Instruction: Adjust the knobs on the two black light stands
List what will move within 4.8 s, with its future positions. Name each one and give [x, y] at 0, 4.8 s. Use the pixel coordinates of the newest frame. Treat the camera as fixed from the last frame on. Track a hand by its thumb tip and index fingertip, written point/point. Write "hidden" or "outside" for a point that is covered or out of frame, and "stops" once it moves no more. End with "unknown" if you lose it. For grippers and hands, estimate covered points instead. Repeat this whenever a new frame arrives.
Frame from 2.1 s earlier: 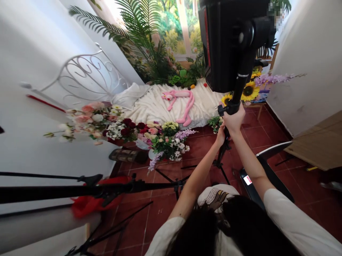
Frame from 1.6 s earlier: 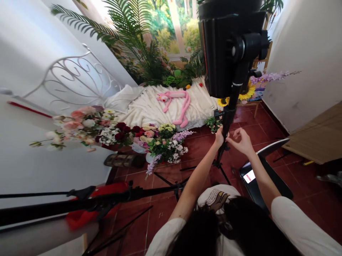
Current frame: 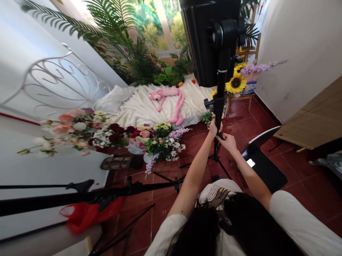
black light stand with cylindrical studio light: [218, 119] [212, 139]
black light stand with dome reflector lamp: [102, 194] [92, 190]
left hand: [216, 113]/[220, 126] [119, 184]/[124, 187]
right hand: [216, 136]/[225, 140] [87, 209]/[99, 194]

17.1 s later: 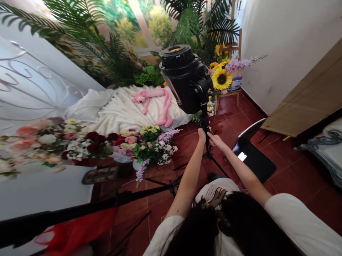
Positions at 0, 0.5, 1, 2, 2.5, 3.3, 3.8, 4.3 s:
black light stand with dome reflector lamp: [69, 215] [69, 215] [69, 215] [53, 209] [56, 209] [48, 214] [51, 212] [33, 225]
left hand: [202, 122]/[207, 127] [191, 160]/[194, 163] [102, 209]/[106, 205] [88, 207]/[116, 192] [88, 204]/[118, 191] stops
right hand: [207, 132]/[214, 142] [207, 139]/[212, 146] [194, 156]/[201, 158] [110, 187]/[128, 181] [89, 196]/[97, 193] [110, 193]/[119, 187] [112, 194]/[116, 188] [81, 207]/[75, 200]

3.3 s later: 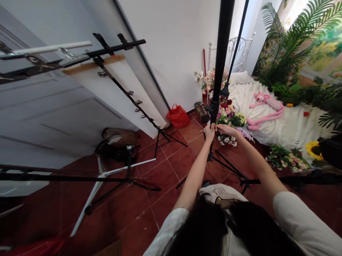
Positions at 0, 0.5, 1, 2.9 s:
black light stand with dome reflector lamp: [214, 112] [215, 113] [214, 112] [213, 120]
left hand: [212, 122]/[215, 131] [212, 122]/[215, 130] [212, 122]/[215, 130] [217, 130]/[214, 129]
right hand: [214, 126]/[217, 129] [213, 128]/[216, 128] [213, 121]/[213, 116] [216, 131]/[213, 126]

